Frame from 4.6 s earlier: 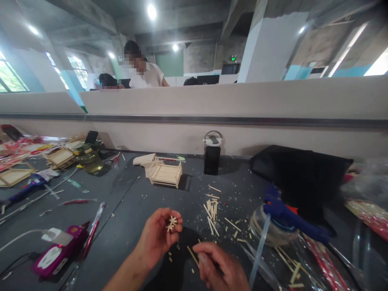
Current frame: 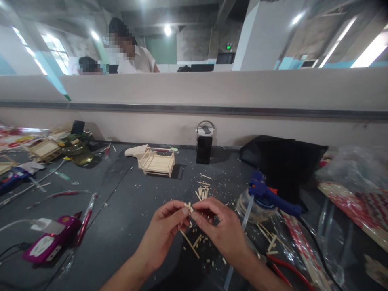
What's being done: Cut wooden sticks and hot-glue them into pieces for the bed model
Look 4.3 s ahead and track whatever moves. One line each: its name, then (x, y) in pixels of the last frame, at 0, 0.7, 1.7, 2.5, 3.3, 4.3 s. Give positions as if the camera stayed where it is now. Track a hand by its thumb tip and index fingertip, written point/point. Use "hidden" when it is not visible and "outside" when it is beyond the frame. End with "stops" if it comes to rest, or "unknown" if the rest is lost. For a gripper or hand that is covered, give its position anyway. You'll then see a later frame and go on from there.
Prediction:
right hand: (195, 213)/(193, 212) (199, 214)/(196, 220) (194, 214)/(192, 214) (196, 214)/(193, 221) (197, 210)/(195, 212) (196, 211)/(192, 212)

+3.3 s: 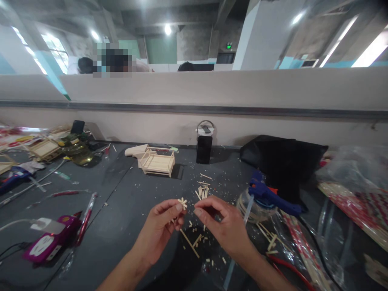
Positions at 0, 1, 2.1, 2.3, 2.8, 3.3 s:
six-pointed wooden stick flower: (182, 204) (192, 209) (192, 211) (191, 210) (192, 208) (191, 213)
left hand: (184, 207)/(184, 208) (192, 213)/(191, 209) (191, 212)/(191, 214) (191, 212)/(191, 213) (189, 212)/(189, 211) (191, 215)/(190, 213)
right hand: (197, 209)/(195, 212) (196, 210)/(192, 212) (195, 213)/(193, 217) (194, 212)/(191, 216) (194, 211)/(191, 211) (191, 216)/(193, 219)

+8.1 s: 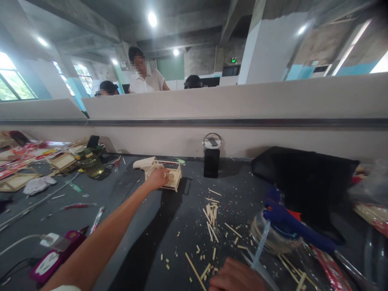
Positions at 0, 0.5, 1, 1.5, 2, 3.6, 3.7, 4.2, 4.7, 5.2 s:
left hand: (166, 178)/(170, 174) (165, 179)/(169, 178) (175, 189)/(171, 178) (214, 231)/(210, 205) (220, 225)/(218, 219) unknown

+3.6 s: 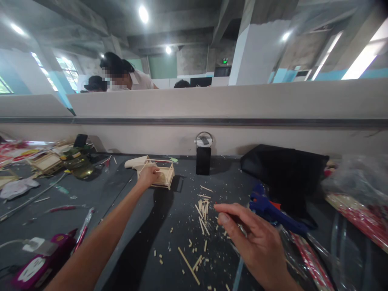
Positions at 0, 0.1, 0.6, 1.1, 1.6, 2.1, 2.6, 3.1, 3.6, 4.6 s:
tiny cut wooden stick piece: (155, 253) (155, 253) (155, 253) (155, 253) (155, 253) (155, 253) (155, 256) (166, 229) (177, 203) (176, 206)
right hand: (223, 215)/(216, 212) (223, 216)/(216, 212) (220, 221)/(213, 217) (219, 228)/(210, 224) (229, 235)/(216, 228) (264, 285)/(248, 268) outside/(277, 287) outside (263, 265)/(246, 251) (280, 210)/(277, 197)

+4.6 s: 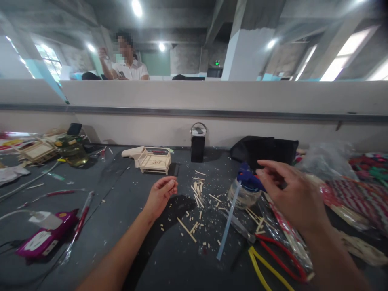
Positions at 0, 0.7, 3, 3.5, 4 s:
right hand: (258, 171)/(256, 163) (266, 186)/(268, 176) unknown

